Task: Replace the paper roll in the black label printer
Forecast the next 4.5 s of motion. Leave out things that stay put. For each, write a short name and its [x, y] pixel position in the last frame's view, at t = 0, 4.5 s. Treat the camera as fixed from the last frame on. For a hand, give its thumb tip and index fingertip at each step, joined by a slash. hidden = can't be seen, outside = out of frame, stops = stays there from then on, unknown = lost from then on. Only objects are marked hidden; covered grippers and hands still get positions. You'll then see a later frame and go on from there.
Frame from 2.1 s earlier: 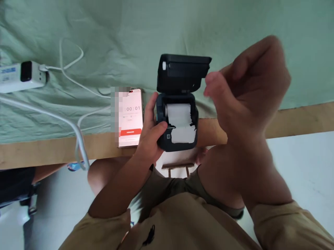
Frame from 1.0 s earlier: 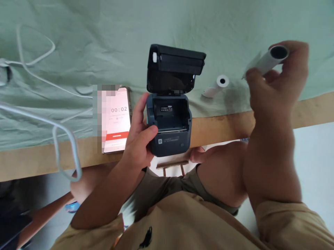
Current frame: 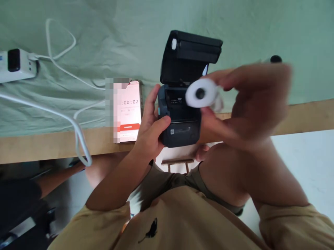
left hand: [168, 113]/[160, 88] [170, 115]/[174, 102]

